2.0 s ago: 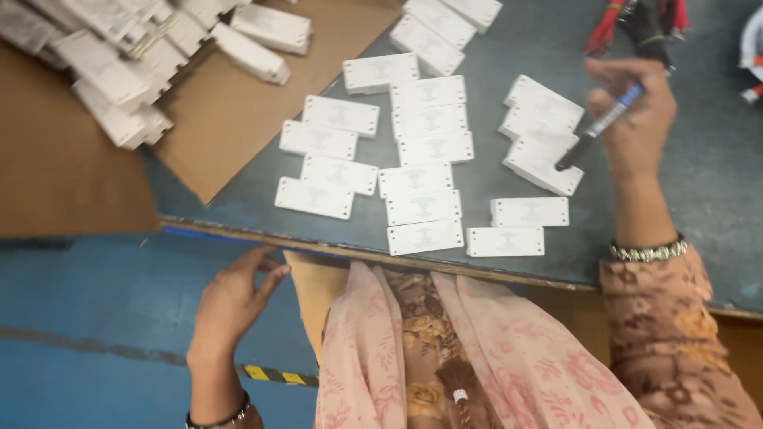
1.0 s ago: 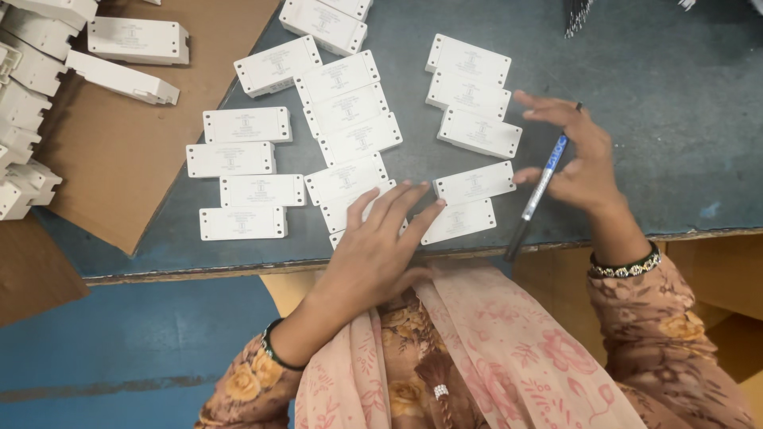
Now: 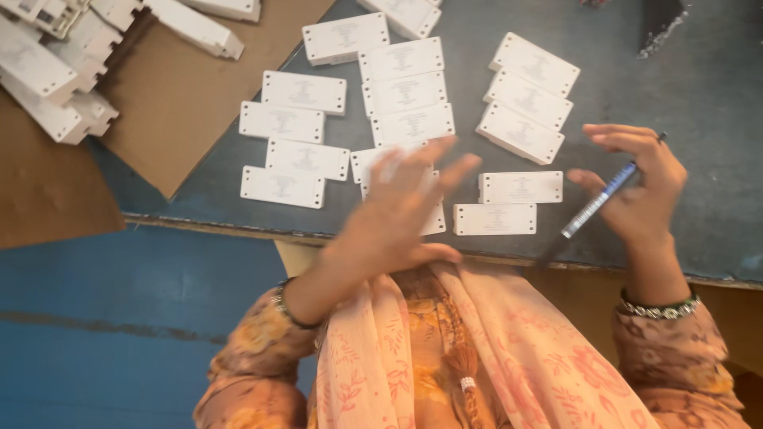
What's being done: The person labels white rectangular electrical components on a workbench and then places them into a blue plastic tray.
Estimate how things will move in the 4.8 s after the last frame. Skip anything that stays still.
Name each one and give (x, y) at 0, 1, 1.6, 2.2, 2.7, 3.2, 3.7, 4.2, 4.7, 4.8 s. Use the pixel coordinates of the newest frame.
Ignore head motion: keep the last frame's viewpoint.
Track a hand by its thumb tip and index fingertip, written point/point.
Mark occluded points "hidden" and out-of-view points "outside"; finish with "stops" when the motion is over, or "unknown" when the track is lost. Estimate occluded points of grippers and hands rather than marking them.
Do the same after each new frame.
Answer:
blue and black marker pen: (598, 203) (515, 228) (537, 206) (547, 184) (559, 176) (567, 168) (523, 128) (483, 162) (439, 156) (456, 150)
white rectangular component: (402, 60) (402, 60) (427, 61) (427, 65) (424, 24) outside stops
white rectangular component: (405, 93) (405, 93) (405, 93) (405, 93) (405, 93) (405, 93) (405, 93) (405, 93) (368, 73) (363, 71)
white rectangular component: (412, 125) (412, 125) (412, 125) (412, 125) (412, 125) (412, 125) (412, 125) (412, 125) (362, 102) (357, 102)
white rectangular component: (372, 164) (372, 164) (372, 164) (372, 164) (372, 164) (372, 164) (372, 164) (370, 150) (349, 132) (344, 130)
white rectangular component: (394, 187) (394, 187) (394, 187) (394, 187) (394, 187) (394, 187) (394, 187) (362, 179) (332, 158) (322, 156)
white rectangular component: (429, 220) (429, 220) (429, 220) (429, 220) (429, 220) (429, 220) (384, 212) (355, 207) (337, 203) (333, 202)
white rectangular component: (534, 64) (534, 64) (534, 64) (534, 64) (534, 64) (534, 64) (497, 61) (473, 93) (439, 89) (441, 89)
white rectangular component: (527, 100) (527, 100) (527, 100) (527, 100) (527, 100) (527, 100) (496, 93) (468, 125) (432, 117) (434, 117)
white rectangular component: (520, 133) (520, 133) (520, 133) (520, 133) (520, 133) (520, 133) (492, 131) (470, 157) (427, 150) (427, 146)
white rectangular component: (521, 187) (480, 185) (478, 185) (478, 185) (478, 185) (478, 185) (478, 185) (478, 185) (417, 187) (413, 183)
white rectangular component: (495, 219) (474, 215) (471, 216) (471, 216) (471, 216) (471, 216) (471, 216) (449, 217) (411, 214) (405, 212)
left hand: (455, 266)/(467, 158) (391, 255)/(386, 147) (413, 55)/(418, 58) (435, 73)/(454, 41) outside (452, 19)/outside (438, 261)/(448, 199) (415, 221)/(431, 206) (377, 221)/(394, 197) (374, 232)/(385, 178)
right hand: (557, 174)/(599, 145) (481, 243)/(484, 192) (501, 189)/(531, 146) (512, 160)/(549, 117) (533, 137)/(567, 99) (539, 129)/(570, 97) (488, 121)/(504, 60) (459, 144)/(475, 99) (423, 133)/(441, 91) (436, 122)/(458, 78)

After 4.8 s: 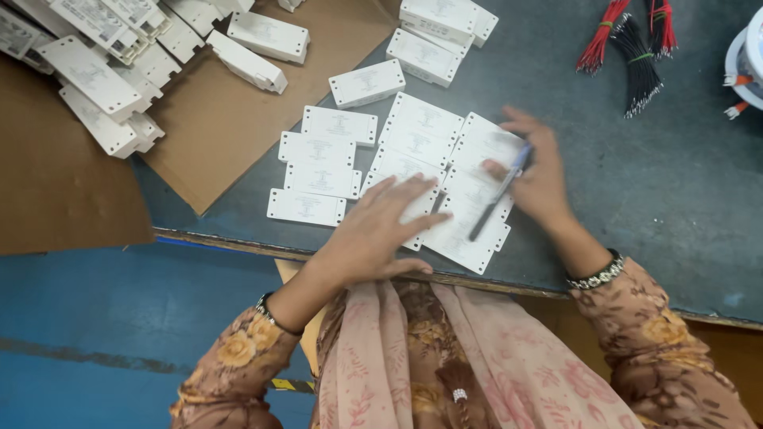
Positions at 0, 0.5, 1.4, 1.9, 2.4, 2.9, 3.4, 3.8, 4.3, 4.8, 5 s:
blue and black marker pen: (501, 191) (547, 251) (516, 192) (466, 179) (462, 175) (456, 175) (558, 180) (493, 169) (459, 155) (451, 175) (434, 195)
white rectangular component: (426, 117) (425, 89) stops
white rectangular component: (415, 143) (415, 115) stops
white rectangular component: (408, 168) (408, 168) (405, 139) stops
white rectangular component: (387, 191) (399, 195) (392, 191) (392, 189) (398, 162) stops
white rectangular component: (399, 235) (396, 227) (372, 218) (374, 213) (386, 194) stops
white rectangular component: (491, 136) (497, 137) (490, 139) (476, 135) (474, 136) (469, 133) (486, 120) stops
white rectangular component: (483, 160) (487, 163) (479, 164) (470, 162) (466, 164) (463, 161) (478, 145) stops
left hand: (429, 265)/(444, 214) (408, 243)/(423, 200) (441, 287)/(439, 229) (422, 256)/(439, 219) (421, 256)/(436, 219) (423, 261)/(433, 218) (387, 241)/(374, 221) (363, 222)/(350, 201) (376, 226)/(356, 180) (348, 211)/(333, 186) (345, 205)/(340, 186)
right hand: (482, 164)/(506, 126) (533, 202)/(549, 185) (490, 172)/(505, 134) (443, 165)/(444, 117) (443, 160)/(449, 121) (438, 157)/(445, 119) (479, 144)/(469, 138) (394, 176)/(406, 171) (381, 170)/(387, 162) (371, 183)/(379, 180) (361, 187)/(370, 184)

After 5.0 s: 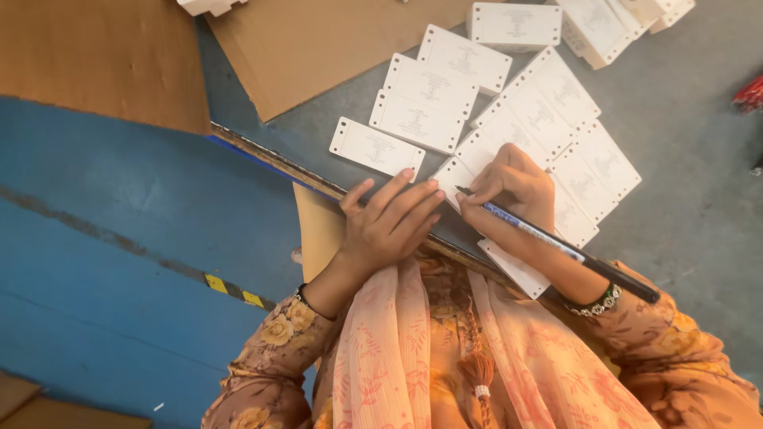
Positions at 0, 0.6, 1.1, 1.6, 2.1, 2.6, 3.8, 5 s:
blue and black marker pen: (557, 244) (550, 227) (551, 224) (555, 228) (555, 224) (550, 220) (555, 216) (566, 177)
left hand: (434, 209)/(440, 189) (413, 188)/(439, 165) (413, 187)/(439, 166) (415, 186)/(440, 166) (415, 188)/(440, 166) (415, 186)/(438, 165) (414, 183)/(437, 163) (458, 161)/(451, 115)
right hand: (461, 196)/(479, 201) (454, 180)/(473, 181) (452, 178)/(472, 179) (454, 181)/(475, 184) (454, 178)/(475, 179) (453, 172)/(474, 175) (460, 171)/(479, 175) (477, 141)/(493, 138)

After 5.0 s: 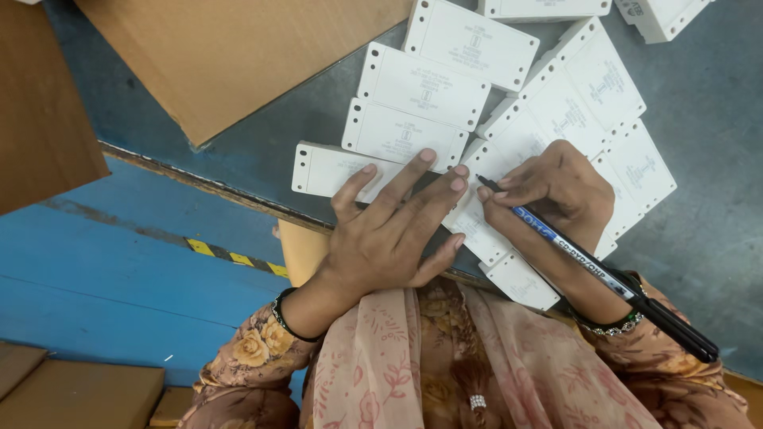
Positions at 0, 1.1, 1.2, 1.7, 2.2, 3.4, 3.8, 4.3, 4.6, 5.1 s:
blue and black marker pen: (596, 267) (603, 270) (609, 268) (607, 269) (609, 267) (633, 227) (635, 230) (639, 233) (640, 232) (645, 231)
left hand: (462, 229)/(456, 180) (457, 225)/(457, 181) (457, 225)/(456, 180) (455, 223)/(455, 181) (454, 223)/(454, 182) (505, 221)/(488, 140) (504, 221)/(487, 142) stops
right hand: (485, 195)/(507, 198) (489, 200)/(511, 203) (491, 194)/(515, 200) (491, 196)/(512, 201) (493, 194)/(515, 203) (516, 157)/(540, 158) (515, 159)/(537, 162) (519, 161)/(541, 167) (520, 154)/(548, 168) (521, 152)/(550, 163)

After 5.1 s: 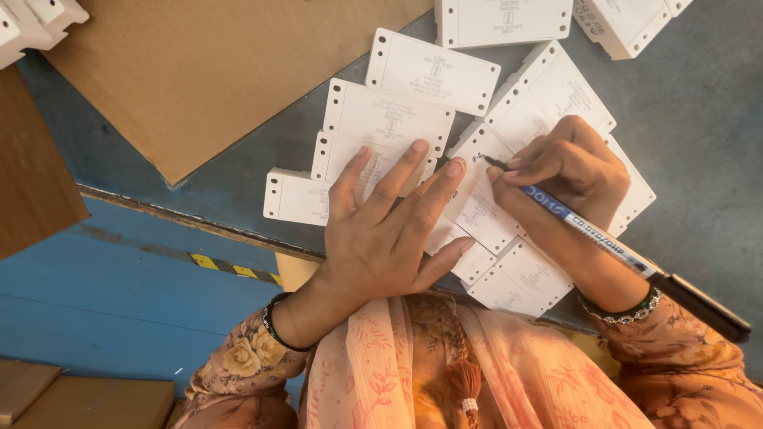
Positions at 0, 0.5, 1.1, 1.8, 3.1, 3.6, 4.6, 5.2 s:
blue and black marker pen: (616, 248) (614, 244) (653, 214) (637, 204) stops
left hand: (471, 239)/(449, 168) (468, 235)/(446, 169) (509, 209)/(497, 115) (503, 200)/(493, 108) stops
right hand: (492, 171)/(520, 182) (494, 168)/(523, 184) (521, 139)/(550, 153) (512, 135)/(540, 149) (515, 133)/(542, 143) (516, 138)/(545, 149) (516, 135)/(546, 149) (517, 131)/(546, 148)

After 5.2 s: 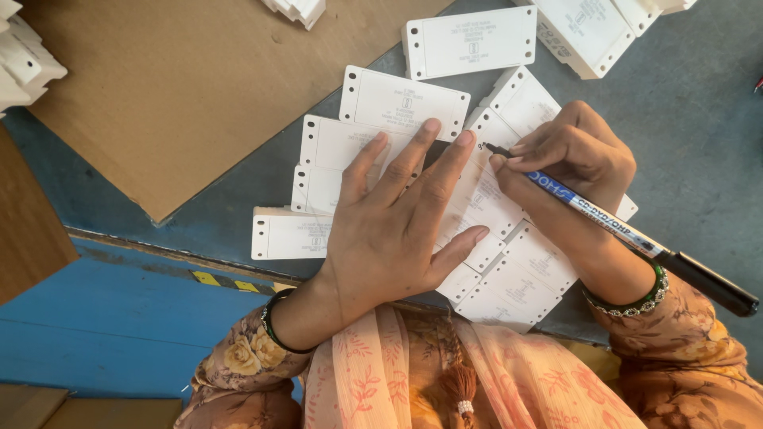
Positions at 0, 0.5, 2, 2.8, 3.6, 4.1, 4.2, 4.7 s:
blue and black marker pen: (620, 228) (623, 228) (653, 182) (654, 177) (655, 173) (661, 164) (660, 165) (675, 173)
left hand: (482, 229)/(461, 150) (480, 227)/(459, 147) (515, 198)/(506, 93) (511, 194)/(502, 89) (512, 193)/(503, 83) (510, 192)/(498, 85) (510, 188)/(495, 87) (515, 185)/(502, 83)
right hand: (496, 158)/(524, 174) (499, 155)/(526, 173) (527, 117)/(550, 130) (527, 112)/(552, 125) (527, 104)/(554, 120) (533, 100)/(559, 110) (532, 98)/(555, 107) (549, 91)/(574, 103)

